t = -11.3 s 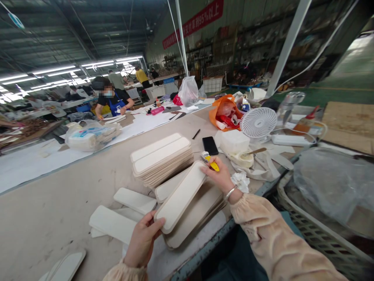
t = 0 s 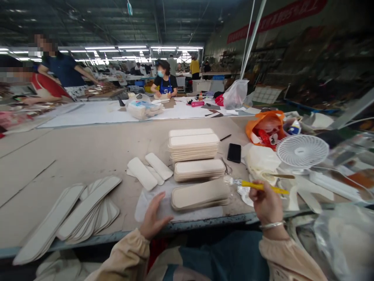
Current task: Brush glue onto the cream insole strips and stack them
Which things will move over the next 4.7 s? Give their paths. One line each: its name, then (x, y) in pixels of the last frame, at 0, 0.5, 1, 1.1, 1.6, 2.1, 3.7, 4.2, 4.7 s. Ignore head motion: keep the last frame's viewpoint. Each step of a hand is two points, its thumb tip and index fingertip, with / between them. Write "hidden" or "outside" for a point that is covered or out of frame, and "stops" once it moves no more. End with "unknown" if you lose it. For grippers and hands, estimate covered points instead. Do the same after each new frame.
yellow-handled glue brush: (256, 186) (203, 187) (198, 189) (200, 188) (232, 186) (239, 187) (250, 189) (255, 188) (260, 187)
left hand: (171, 214)/(165, 194) (181, 208)/(177, 185) (181, 205)/(177, 185) (181, 205)/(176, 185) (180, 204)/(176, 185) (181, 205)/(177, 185) (180, 204)/(176, 185) (181, 207)/(177, 186) (157, 188)/(151, 178)
right hand: (264, 182)/(256, 183) (205, 183)/(201, 186) (197, 186)/(194, 189) (200, 184)/(197, 188) (231, 181)/(227, 187) (240, 183)/(236, 184) (250, 186)/(246, 188) unknown

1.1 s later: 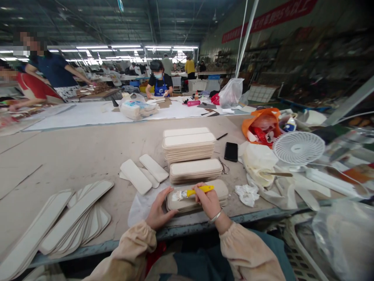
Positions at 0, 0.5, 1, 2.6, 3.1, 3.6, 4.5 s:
yellow-handled glue brush: (196, 190) (229, 187) (237, 188) (248, 190) (253, 188) (258, 187) (252, 187)
left hand: (176, 209)/(171, 188) (176, 208)/(171, 188) (176, 209)/(172, 188) (176, 208)/(171, 188) (176, 211)/(171, 188) (152, 191)/(145, 181) (145, 191)/(144, 187)
right hand: (196, 187)/(193, 191) (228, 182)/(224, 188) (237, 184)/(233, 185) (248, 186)/(244, 189) unknown

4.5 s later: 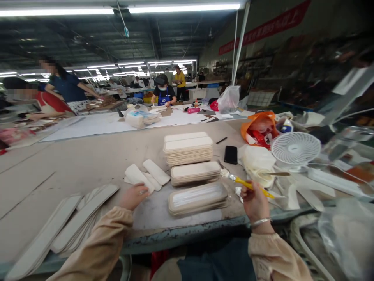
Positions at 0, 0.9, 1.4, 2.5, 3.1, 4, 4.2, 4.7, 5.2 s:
yellow-handled glue brush: (247, 184) (243, 184) (244, 185) hidden (245, 185) (230, 182) stops
thin cream insole strip: (138, 178) (137, 178) hidden (143, 167) (208, 190) (197, 195) stops

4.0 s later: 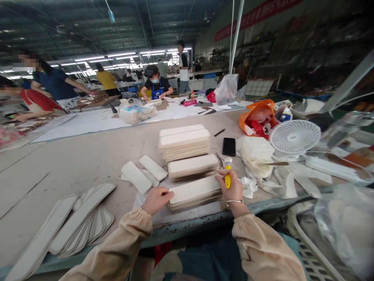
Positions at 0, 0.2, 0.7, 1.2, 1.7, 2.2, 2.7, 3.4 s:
yellow-handled glue brush: (228, 175) (226, 175) (227, 175) (228, 176) (229, 175) (232, 174) (237, 175) (240, 176)
thin cream insole strip: (195, 190) (194, 190) (193, 191) (193, 191) (194, 190) (194, 190) (201, 190) (213, 210)
beige insole backing strip: (195, 194) (195, 194) (195, 194) (195, 194) (195, 194) (195, 191) (204, 192) (219, 214)
left hand: (173, 192)/(166, 201) (173, 193)/(167, 202) (174, 194)/(167, 201) (173, 193)/(171, 188) (172, 193)/(171, 188) (193, 186)/(193, 174) (203, 187)/(199, 187) (212, 198)/(216, 206)
right hand: (218, 176)/(222, 174) (217, 175)/(222, 173) (217, 176)/(221, 173) (219, 178)/(223, 177) (218, 178)/(224, 176) (220, 177)/(230, 175) (226, 177)/(236, 176) (229, 179)/(239, 178)

